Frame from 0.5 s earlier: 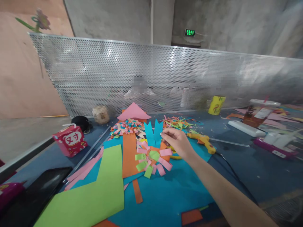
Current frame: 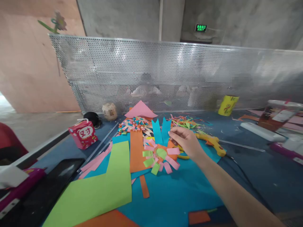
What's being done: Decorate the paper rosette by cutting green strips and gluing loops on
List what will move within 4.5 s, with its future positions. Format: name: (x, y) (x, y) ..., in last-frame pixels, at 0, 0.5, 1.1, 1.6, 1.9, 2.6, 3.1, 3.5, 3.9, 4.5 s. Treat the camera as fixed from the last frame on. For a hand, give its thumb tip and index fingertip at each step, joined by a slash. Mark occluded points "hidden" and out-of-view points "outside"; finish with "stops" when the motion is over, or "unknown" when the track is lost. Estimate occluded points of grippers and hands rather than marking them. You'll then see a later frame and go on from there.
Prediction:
multicolored paper rosette with ribbon tails: (161, 153) (159, 140) (141, 136) (150, 148) (148, 146) (145, 143) (146, 145) (145, 144) (146, 146) (148, 149)
right hand: (169, 132)/(170, 137) (175, 132)/(173, 136) (164, 157)/(156, 157) unknown

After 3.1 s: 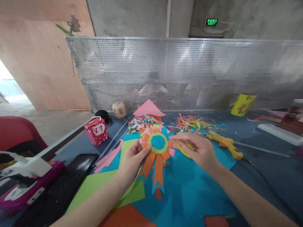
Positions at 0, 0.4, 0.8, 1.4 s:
right hand: (179, 141)/(173, 139) (173, 160)/(162, 155) (171, 159)/(162, 154) (169, 159)/(162, 156)

